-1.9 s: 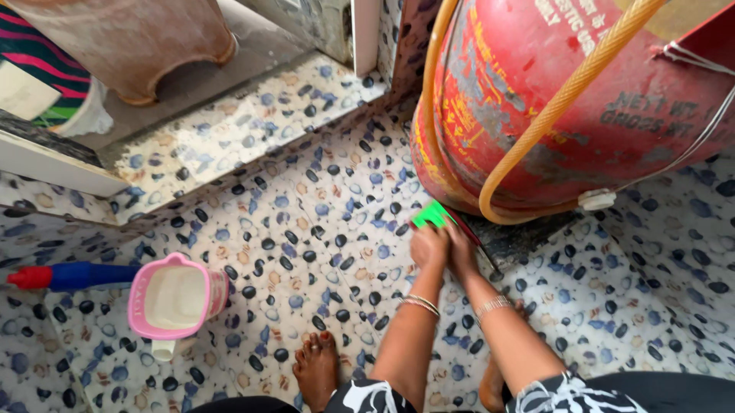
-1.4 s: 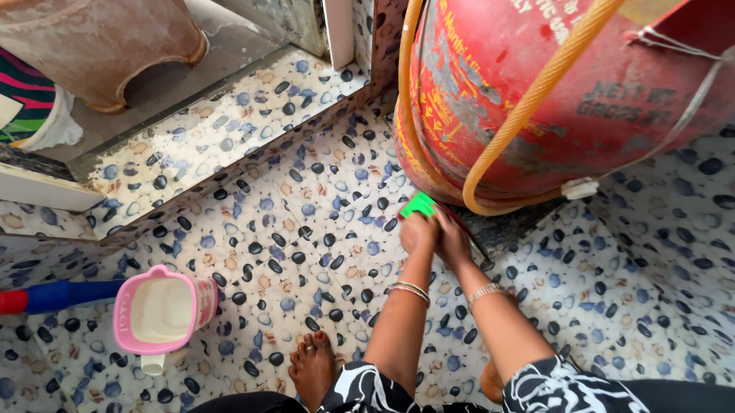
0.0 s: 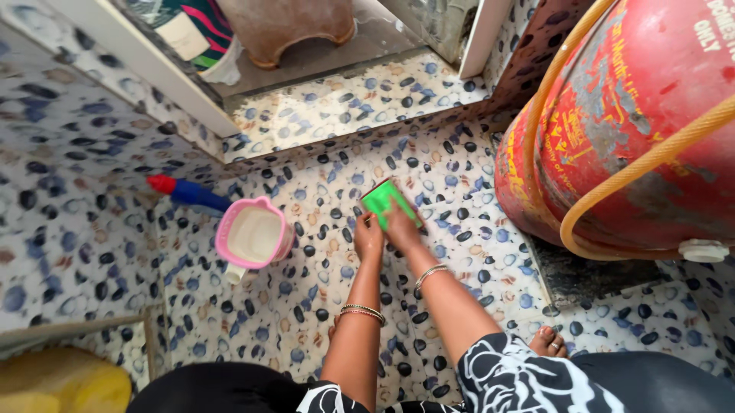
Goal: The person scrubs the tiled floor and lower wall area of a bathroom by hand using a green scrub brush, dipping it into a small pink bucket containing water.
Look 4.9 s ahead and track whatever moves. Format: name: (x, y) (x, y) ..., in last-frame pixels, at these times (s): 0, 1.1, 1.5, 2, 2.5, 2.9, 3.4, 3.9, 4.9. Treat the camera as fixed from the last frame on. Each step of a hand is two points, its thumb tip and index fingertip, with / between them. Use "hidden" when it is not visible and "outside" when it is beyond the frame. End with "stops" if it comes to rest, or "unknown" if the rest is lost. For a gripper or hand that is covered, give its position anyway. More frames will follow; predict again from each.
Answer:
green scrub brush: (389, 206) (359, 218) (376, 218) (376, 218) (376, 218) (376, 218) (376, 218) (376, 218) (290, 168)
small pink bucket with white handle: (255, 234) (258, 232) (332, 246) (284, 253) (338, 227) (332, 247) (358, 209) (313, 262) (272, 205)
left hand: (377, 214)/(371, 215) (287, 237)/(283, 227) (324, 241)/(331, 216) (279, 268)/(296, 257) (337, 241)/(353, 225) (346, 237)/(355, 229) (364, 231)/(375, 220) (333, 249)/(330, 241) (275, 234)/(278, 230)
right hand: (386, 212)/(392, 196) (382, 207)/(392, 192) (343, 215)/(343, 204) (357, 185)/(352, 176) (401, 164)/(398, 153) (393, 186)/(382, 181) (454, 163)/(451, 155) (363, 189)/(359, 190) (329, 173)/(338, 163)

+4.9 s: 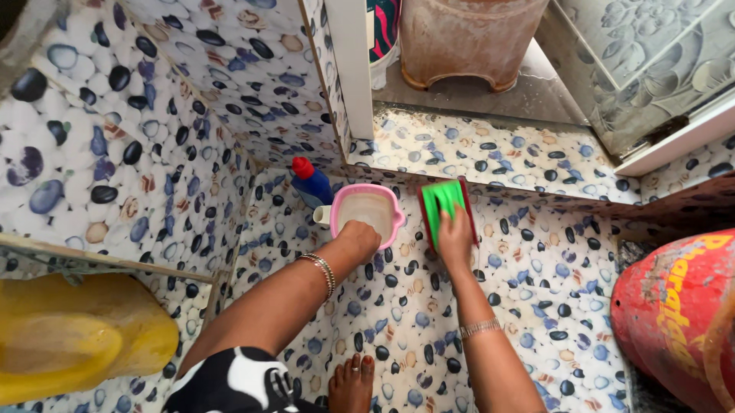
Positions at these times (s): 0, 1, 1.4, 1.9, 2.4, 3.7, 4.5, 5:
green scrub brush: (447, 213) (391, 160) (440, 171) (394, 133) (463, 160) (531, 199) (619, 223) (528, 196)
small pink bucket with white handle: (366, 217) (368, 215) (368, 217) (369, 216) (368, 216) (365, 213) (428, 229) (437, 223)
left hand: (367, 251)/(370, 247) (373, 250)/(379, 243) (372, 252)/(377, 245) (375, 253)/(379, 246) (374, 253)/(378, 245) (368, 250)/(378, 244) (422, 266)/(421, 263) (435, 261)/(432, 259)
right hand: (445, 214)/(454, 205) (402, 152)/(412, 146) (453, 159)/(469, 149) (409, 120)/(417, 111) (481, 150)/(491, 136) (528, 185)/(531, 180) (610, 207)/(626, 196) (493, 187)/(502, 170)

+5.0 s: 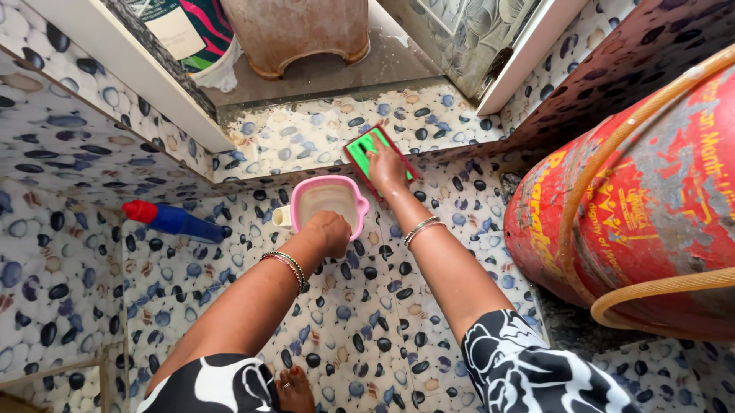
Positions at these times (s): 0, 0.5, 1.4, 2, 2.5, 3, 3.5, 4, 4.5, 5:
green scrub brush: (378, 158) (489, 154) (483, 150) (484, 150) (378, 212) (469, 199) (408, 234) (462, 224) (449, 223) (422, 223)
small pink bucket with white handle: (327, 208) (333, 210) (275, 185) (384, 195) (301, 218) (322, 222) (320, 214) (333, 215) (335, 225) (335, 225)
left hand: (336, 245)/(336, 243) (340, 246)/(341, 244) (291, 196)/(309, 187) (383, 207)/(393, 207) (328, 239)/(325, 234) (347, 251)/(345, 246) (343, 245)/(346, 236) (359, 250)/(342, 226) (92, 369)/(96, 323) (305, 385)/(305, 378)
right hand: (375, 152)/(378, 133) (493, 137)/(501, 123) (486, 135)/(495, 119) (485, 138)/(498, 120) (378, 206)/(383, 189) (465, 193)/(475, 174) (406, 235)/(411, 213) (459, 218)/(473, 202) (445, 212)/(458, 195) (422, 210)/(433, 192)

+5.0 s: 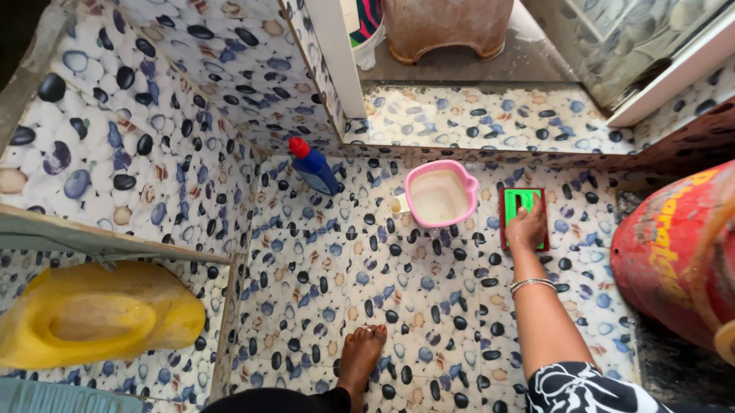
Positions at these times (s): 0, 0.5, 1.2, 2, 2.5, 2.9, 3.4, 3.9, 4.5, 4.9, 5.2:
green scrub brush: (524, 217) (537, 213) (537, 213) (537, 213) (557, 244) outside outside outside stops
small pink bucket with white handle: (440, 195) (440, 195) (473, 256) (470, 239) (468, 237) (471, 209) (624, 288) (589, 332) (601, 348) (603, 361) (609, 367)
left hand: (381, 338)/(381, 332) (386, 357)/(388, 331) (434, 398)/(441, 384) (481, 283)/(481, 275) (477, 277)/(480, 276) (485, 257)/(480, 245) (592, 336)/(590, 305) (598, 391)/(583, 369) (603, 394)/(593, 384) (600, 403)/(591, 393) (601, 410)/(594, 397)
right hand: (523, 205)/(539, 189) (498, 218)/(504, 196) (474, 297)/(465, 282) (544, 279)/(547, 267) (535, 266)/(530, 251) outside outside outside outside (669, 412)/(660, 409) outside

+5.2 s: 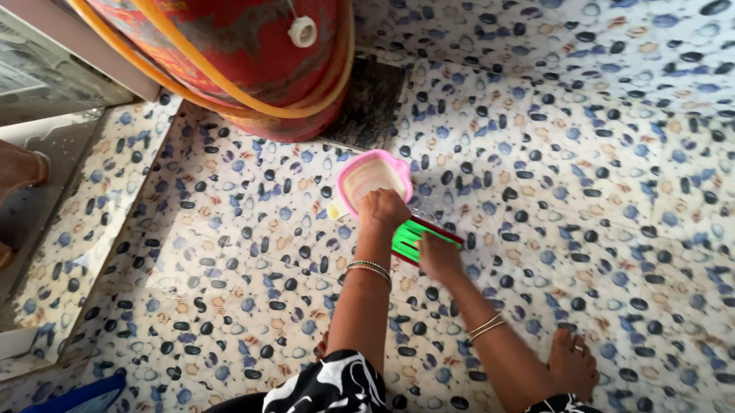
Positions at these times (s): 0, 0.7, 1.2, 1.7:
green scrub brush: (423, 244) (599, 208) (421, 160) (602, 183)
left hand: (396, 206)/(391, 204) (386, 207)/(384, 206) (390, 208)/(389, 206) (412, 201)/(404, 203)
right hand: (419, 242)/(423, 239) (599, 189)/(594, 197) (420, 166)/(428, 149) (600, 166)/(619, 166)

